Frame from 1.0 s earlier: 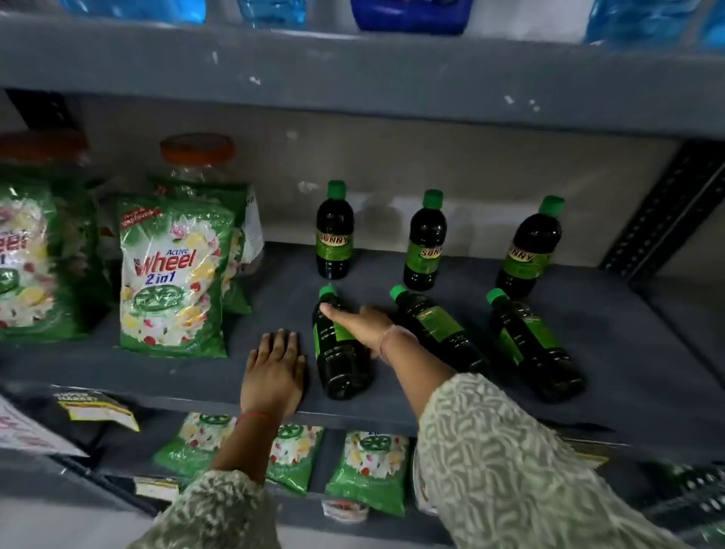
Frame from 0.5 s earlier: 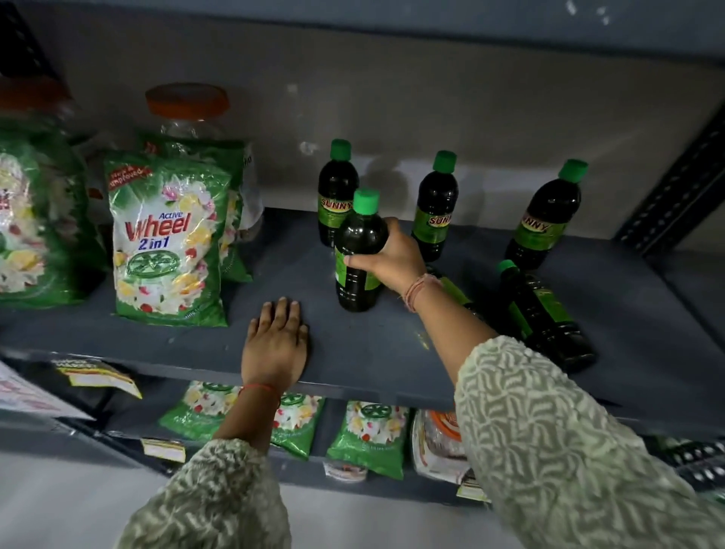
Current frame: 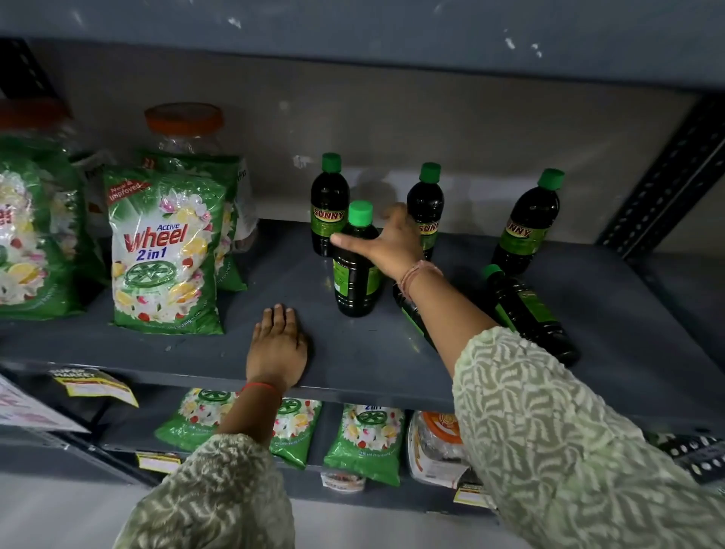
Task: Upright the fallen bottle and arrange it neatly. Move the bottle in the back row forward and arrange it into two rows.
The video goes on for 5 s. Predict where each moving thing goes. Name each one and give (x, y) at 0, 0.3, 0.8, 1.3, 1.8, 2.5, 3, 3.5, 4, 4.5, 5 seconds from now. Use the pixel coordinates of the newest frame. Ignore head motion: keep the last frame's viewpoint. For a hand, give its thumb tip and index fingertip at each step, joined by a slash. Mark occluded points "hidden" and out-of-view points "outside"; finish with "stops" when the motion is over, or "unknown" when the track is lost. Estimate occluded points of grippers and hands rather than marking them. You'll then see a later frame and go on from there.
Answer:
dark Sunny bottle with green cap: (357, 264) (363, 262) (365, 261) (364, 262) (365, 317) (364, 323) stops
dark Sunny bottle with green cap: (410, 312) (410, 312) (410, 312) (410, 312) (418, 313) (427, 313) (436, 275) (432, 278) (433, 276) (431, 276) (428, 315)
left hand: (299, 328)/(287, 303) (299, 327)/(286, 302) (299, 328)/(286, 303) (300, 328)/(287, 303) (299, 331)/(288, 305) (305, 330)/(297, 303) (306, 330)/(299, 303) (310, 329)/(301, 303) (313, 333)/(307, 315) stops
right hand: (334, 237)/(378, 216) (339, 241)/(375, 201) (343, 247)/(376, 226) (349, 253)/(361, 235) (351, 314)/(359, 286) (388, 303)/(416, 296) (405, 275)/(451, 264) (412, 250)/(448, 235) (420, 258)/(445, 235) (423, 264)/(435, 238) (421, 305)/(429, 276)

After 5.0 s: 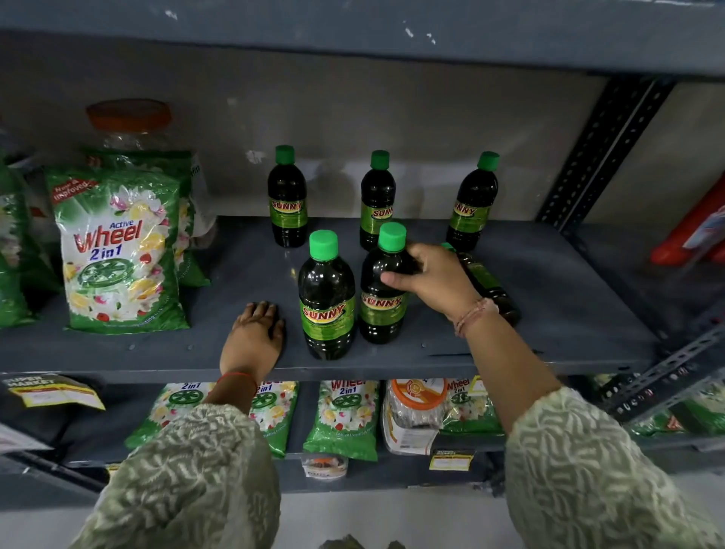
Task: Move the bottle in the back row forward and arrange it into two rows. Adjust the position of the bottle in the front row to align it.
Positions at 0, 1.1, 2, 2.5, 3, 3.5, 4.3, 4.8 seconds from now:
dark Sunny bottle with green cap: (385, 289) (383, 302) (383, 302) (383, 302) (383, 302) (383, 302) (376, 302) (398, 305)
dark Sunny bottle with green cap: (484, 283) (451, 253) (441, 262) (436, 262) (436, 263) (443, 299) (437, 299) (518, 305)
left hand: (279, 320)/(272, 304) (277, 321)/(273, 302) (277, 322)/(272, 306) (278, 320)/(273, 304) (277, 320)/(273, 302) (277, 321)/(272, 303) (411, 349)/(357, 344) (426, 352)/(386, 358)
right hand: (376, 279)/(383, 253) (434, 257)/(465, 249) (423, 246)/(451, 227) (424, 239)/(445, 215) (425, 266)/(449, 224) (437, 307)/(450, 258) (414, 350)/(451, 314) (489, 352)/(518, 321)

